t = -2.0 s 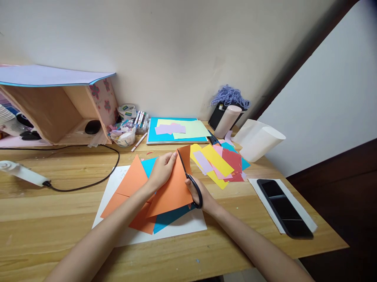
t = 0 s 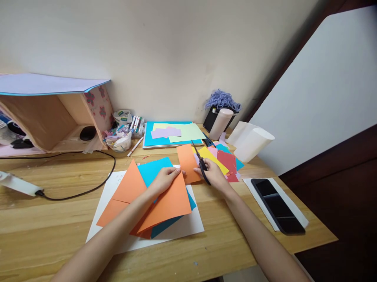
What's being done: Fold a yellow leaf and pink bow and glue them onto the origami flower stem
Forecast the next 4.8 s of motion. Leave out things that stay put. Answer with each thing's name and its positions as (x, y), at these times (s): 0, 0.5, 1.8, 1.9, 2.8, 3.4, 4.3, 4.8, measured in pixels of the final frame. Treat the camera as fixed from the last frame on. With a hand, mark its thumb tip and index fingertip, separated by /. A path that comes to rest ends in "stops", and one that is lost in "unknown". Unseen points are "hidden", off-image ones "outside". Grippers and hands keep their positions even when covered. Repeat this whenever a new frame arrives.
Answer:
black scissors: (201, 163) (219, 151) (196, 167) (199, 165) (204, 164) (191, 175) (182, 186) (181, 184)
folded orange paper sheet: (171, 202) (182, 203) stops
orange paper strip: (188, 163) (205, 161) stops
folded orange paper sheet: (125, 195) (125, 195) (164, 173) (166, 174) (172, 181) (152, 148) (161, 150) (160, 150)
left hand: (183, 168)/(186, 175) (162, 159)/(159, 156) (150, 154)/(146, 153) (151, 160)/(143, 152) (166, 169)/(157, 178) (135, 147)/(141, 154) (145, 151)/(148, 158) (144, 151)/(148, 156)
right hand: (195, 169)/(200, 167) (218, 156)/(221, 156) (186, 171)/(193, 173) (188, 170)/(196, 170) (195, 164)/(201, 166) (198, 175)/(185, 184) (191, 186)/(183, 200) (186, 190)/(184, 197)

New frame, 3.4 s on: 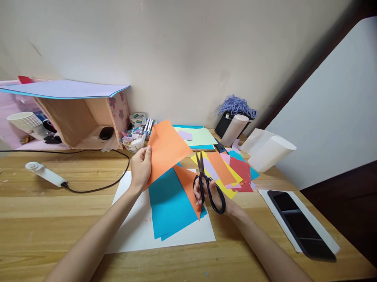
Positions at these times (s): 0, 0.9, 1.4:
black scissors: (204, 179) (195, 190) (194, 188)
folded orange paper sheet: (166, 150) (175, 152) (174, 153)
left hand: (151, 148)/(155, 155) (160, 153)/(162, 159) (159, 153)/(162, 157)
right hand: (212, 181)/(197, 188) (205, 191)/(195, 204) (200, 194)/(196, 201)

